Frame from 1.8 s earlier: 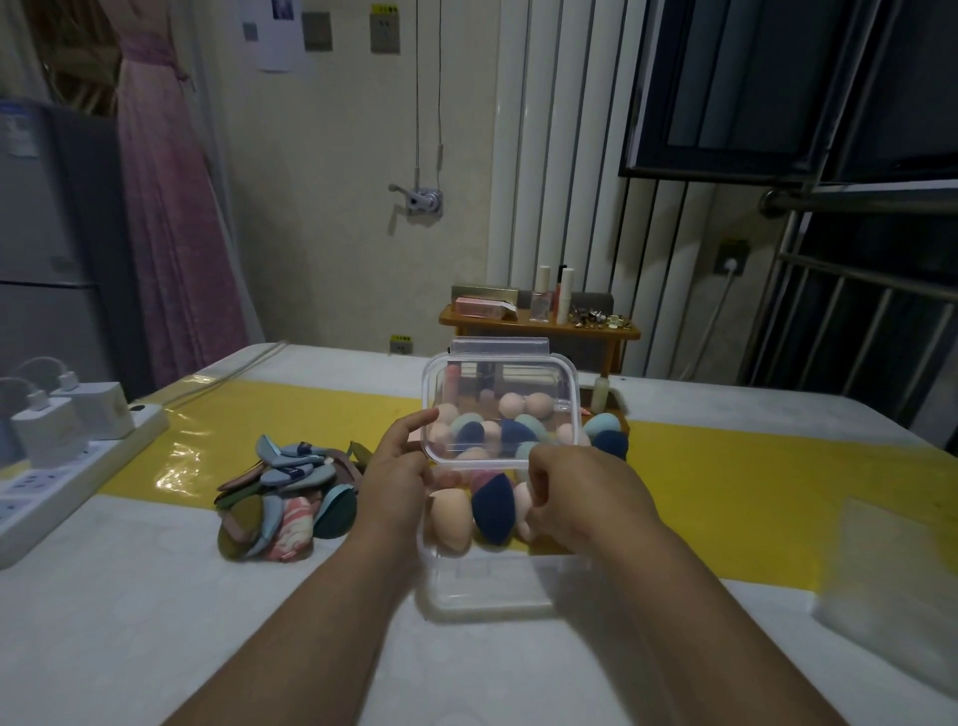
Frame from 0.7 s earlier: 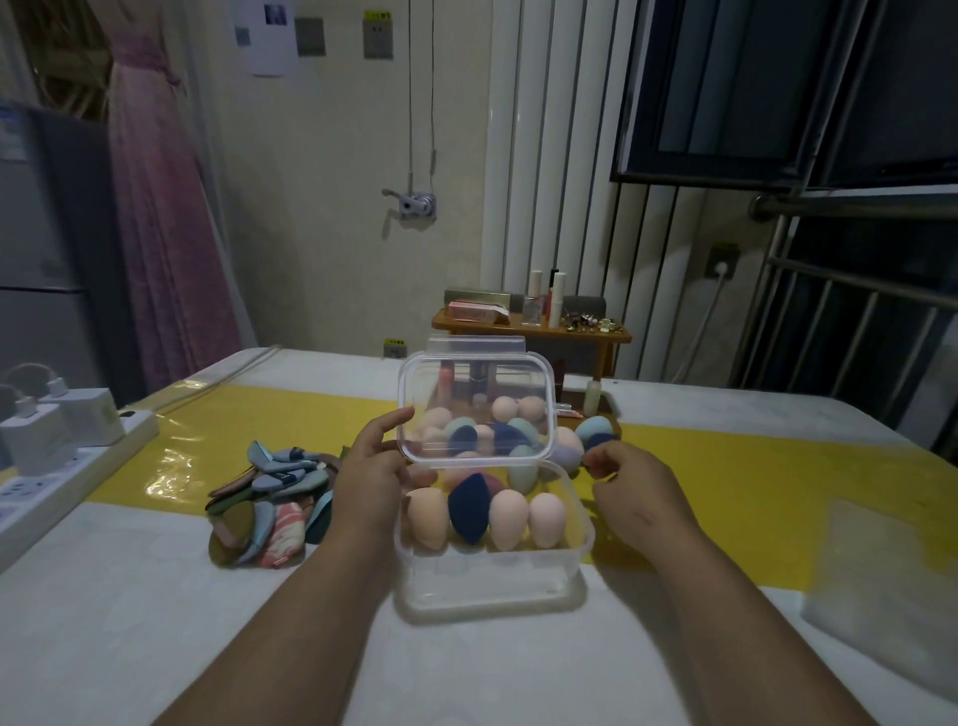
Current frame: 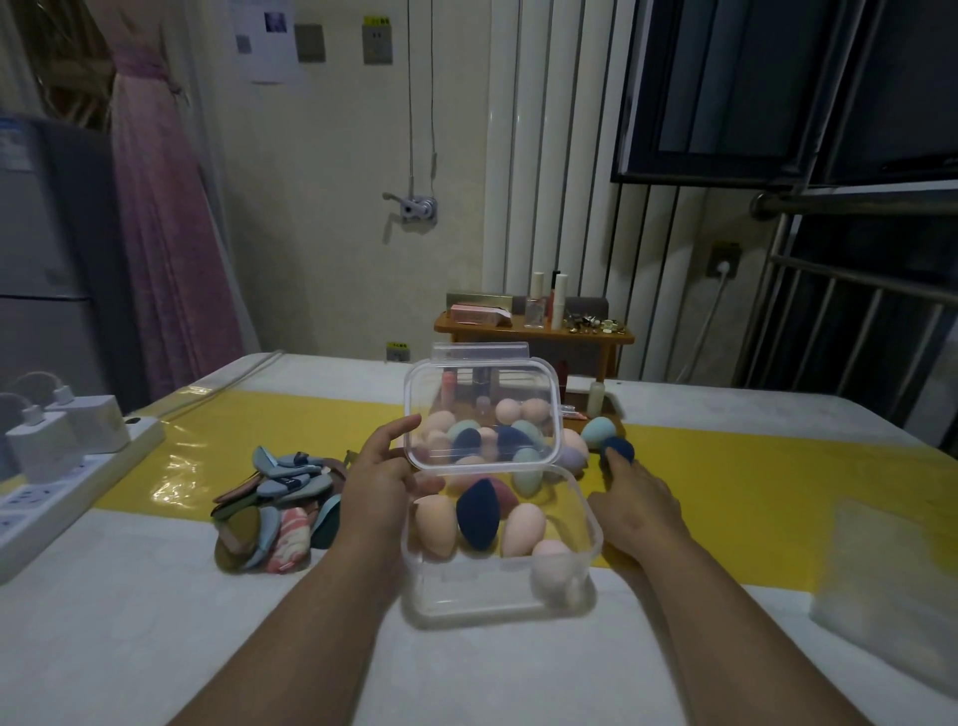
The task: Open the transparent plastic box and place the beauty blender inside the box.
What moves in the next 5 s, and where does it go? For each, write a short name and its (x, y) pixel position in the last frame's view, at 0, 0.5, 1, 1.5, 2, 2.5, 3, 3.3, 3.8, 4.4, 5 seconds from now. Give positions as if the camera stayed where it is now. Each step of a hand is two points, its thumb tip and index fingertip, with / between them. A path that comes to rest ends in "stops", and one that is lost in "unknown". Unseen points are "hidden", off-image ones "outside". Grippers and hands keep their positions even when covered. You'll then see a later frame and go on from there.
navy blue beauty blender: (618, 452) (606, 426) (467, 519) (443, 544) (438, 551) stops
mint green beauty blender: (597, 433) (597, 433) (597, 433) (597, 433) (597, 433) (597, 433) (597, 433) (608, 447) (626, 470) (578, 434) (490, 538)
right hand: (598, 491)/(611, 445) (595, 429)/(619, 416) (472, 518)/(457, 471) (448, 548)/(443, 519) (471, 531)/(442, 537) (524, 473)/(497, 484) (619, 474)/(603, 454) (615, 468)/(614, 427) (615, 481)/(638, 453) (572, 427)/(582, 404) (490, 537)/(493, 512)

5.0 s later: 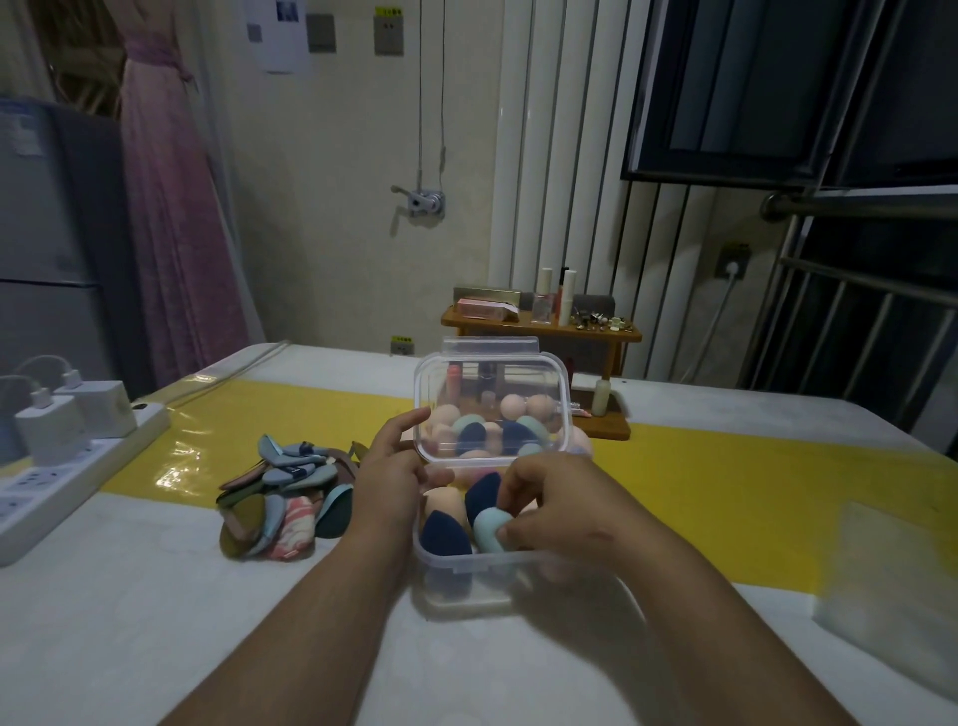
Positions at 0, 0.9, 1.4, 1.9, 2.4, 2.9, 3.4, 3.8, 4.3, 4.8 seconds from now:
lavender beauty blender: (576, 457) (576, 457) (576, 457) (576, 457) (571, 474) (554, 453) (522, 517) (520, 519) (510, 528) (511, 522)
left hand: (427, 474)/(438, 409) (428, 477)/(439, 410) (421, 473)/(434, 408) (407, 474)/(424, 406) (411, 473)/(428, 408) (417, 478)/(431, 408) stops
right hand: (495, 532)/(498, 507) (503, 519)/(502, 518) (570, 444)/(560, 451) (584, 479)/(574, 436) (570, 475)/(579, 460) (540, 447)/(538, 450) (502, 525)/(518, 520) (516, 537)/(522, 512) (495, 525)/(518, 534) (503, 531)/(505, 509)

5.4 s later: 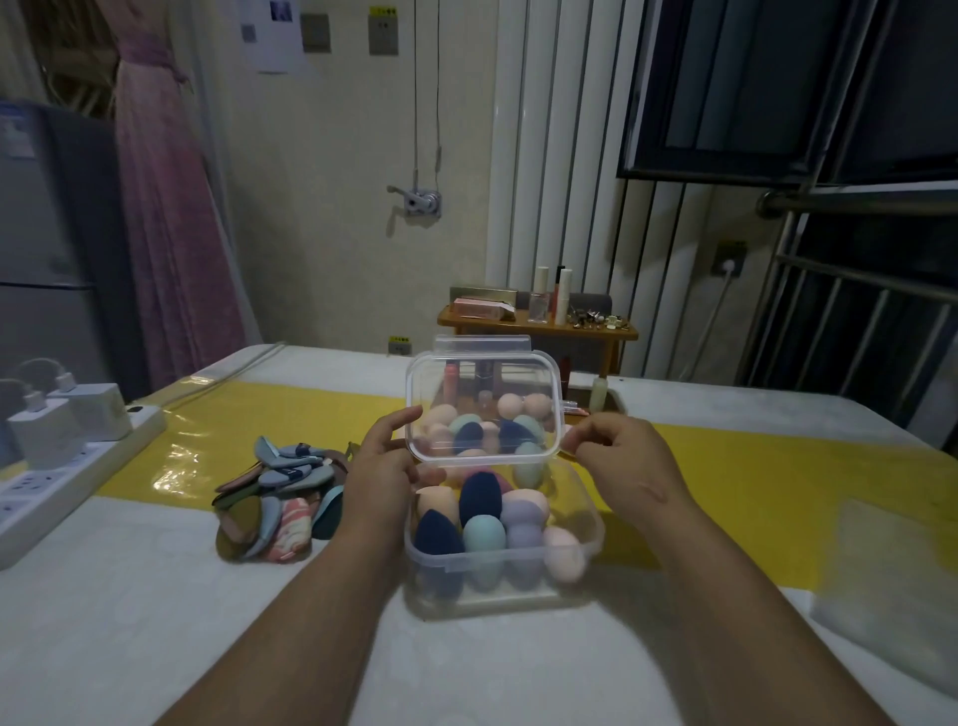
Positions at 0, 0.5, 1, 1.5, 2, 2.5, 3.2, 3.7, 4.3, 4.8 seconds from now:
transparent plastic box with hinged lid: (494, 485) (487, 481) (489, 480) (488, 480) (489, 479) (489, 479) (487, 478) (487, 478) (488, 479) (475, 477)
pale pink beauty blender: (572, 440) (572, 440) (569, 439) (594, 436) (554, 479) hidden hidden hidden (538, 497) (538, 497)
right hand: (580, 447)/(560, 448) (566, 485)/(568, 443) (559, 468)/(562, 441) (585, 430)/(609, 431) (546, 472)/(535, 461) (536, 492)/(532, 474) (540, 495)/(533, 484) (544, 493)/(545, 478) (568, 470)/(557, 475) (534, 488)/(527, 453)

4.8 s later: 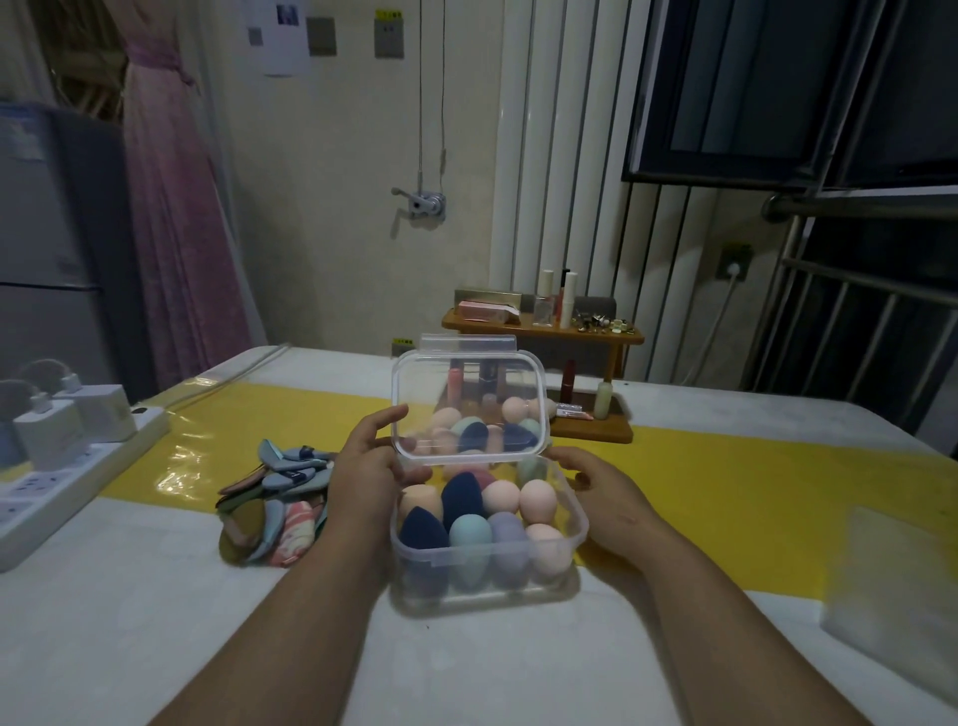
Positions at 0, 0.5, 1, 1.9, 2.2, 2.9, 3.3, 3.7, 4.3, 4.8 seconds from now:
transparent plastic box with hinged lid: (479, 482) (483, 481) (508, 487) (512, 491) (513, 492) (514, 492) (516, 490) (543, 495) (591, 501) (600, 500)
pale pink beauty blender: (546, 549) (546, 549) (576, 561) hidden hidden hidden hidden (623, 582) (664, 593) (668, 591)
navy blue beauty blender: (424, 543) (424, 543) (451, 551) (454, 542) (454, 542) (454, 542) (454, 542) (482, 542) (524, 537) (534, 526)
mint green beauty blender: (470, 545) (470, 545) (498, 554) hidden hidden hidden hidden (541, 557) (589, 556) (592, 547)
lavender beauty blender: (507, 545) (507, 545) (537, 555) hidden hidden hidden hidden (589, 571) (639, 572) (640, 568)
pale pink beauty blender: (537, 501) (537, 501) (568, 511) hidden hidden (580, 498) (580, 498) (608, 512) (651, 535) (658, 535)
mint green beauty blender: (531, 470) (547, 468) (562, 424) (483, 533) (476, 567) (468, 583) (468, 583) (491, 580) (531, 576) (539, 563)
hot pink beauty blender: (484, 479) (484, 479) (484, 479) (484, 479) (484, 479) (484, 479) (484, 479) (484, 479) (486, 502) (488, 518)
left hand: (404, 480)/(416, 407) (407, 483)/(418, 410) (425, 477)/(442, 414) (436, 478)/(452, 414) (435, 474)/(451, 413) (435, 475)/(451, 414) (429, 463)/(450, 411) (451, 468)/(479, 416) (509, 443)/(505, 397) (478, 481)/(489, 478)
right hand: (538, 493)/(532, 457) (565, 486)/(550, 450) (554, 432)/(571, 390) (466, 542)/(472, 524) (472, 550)/(464, 552) (461, 543)/(465, 534) (463, 522)/(465, 534) (521, 461)/(524, 499) (657, 477)/(655, 453) (686, 484)/(671, 457)

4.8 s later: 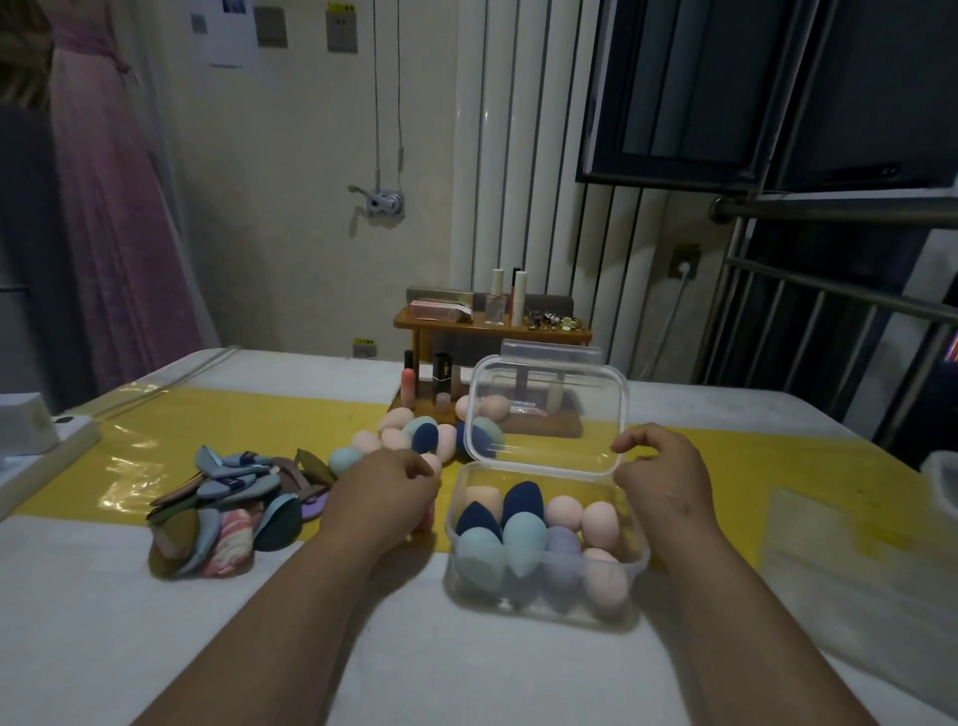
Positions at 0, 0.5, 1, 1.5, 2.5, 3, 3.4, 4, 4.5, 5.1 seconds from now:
hot pink beauty blender: (425, 516) (443, 459) (472, 488) (541, 479) (522, 573) stops
pale pink beauty blender: (430, 466) hidden hidden hidden hidden hidden (430, 477) (518, 460) (558, 462) (564, 509)
left hand: (425, 480)/(437, 477) (456, 476)/(458, 435) (472, 507)/(511, 480) (499, 509)/(503, 503) (501, 515)/(518, 548) (437, 463)/(462, 452) (422, 476)/(423, 447) (517, 473)/(512, 440) (531, 519)/(557, 544) (539, 522)/(547, 525)
right hand: (627, 475)/(612, 450) (572, 492)/(551, 473) (603, 466)/(574, 465) (542, 473)/(536, 449) (520, 556)/(518, 555) (528, 547)/(531, 549) (554, 545)/(519, 560) (525, 460)/(540, 450) (576, 459)/(573, 459) (568, 485)/(579, 487)

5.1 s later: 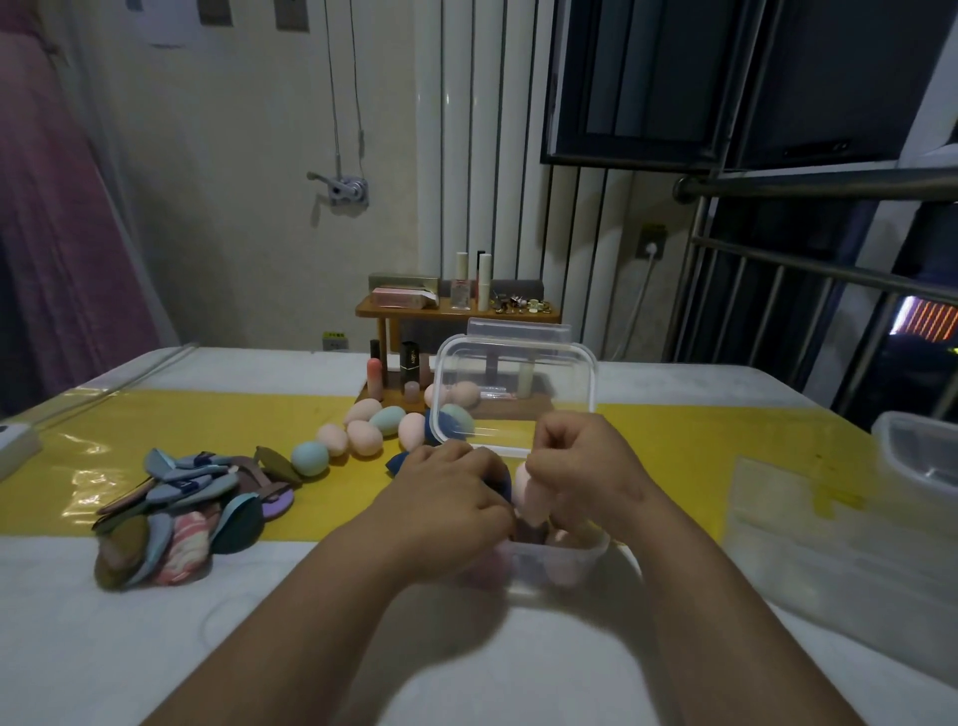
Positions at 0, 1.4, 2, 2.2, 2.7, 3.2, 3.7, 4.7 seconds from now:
pale pink beauty blender: (531, 491) (528, 568) (530, 560) stops
mint green beauty blender: (310, 458) (310, 458) (310, 458) (310, 458) (310, 458) (313, 441) (370, 436) (524, 423)
left hand: (507, 506)/(517, 508) (490, 507)/(513, 508) (469, 497)/(496, 492) (418, 450)/(444, 436) (353, 469)/(338, 463) (355, 465)/(342, 452) (344, 446)/(338, 417) (422, 471)/(454, 461)
right hand: (534, 466)/(546, 468) (514, 523)/(499, 524) (519, 461)/(504, 469) (506, 467)/(490, 459) (510, 474)/(489, 454) (509, 470)/(489, 463) (514, 468)/(486, 462) (517, 432)/(532, 405)

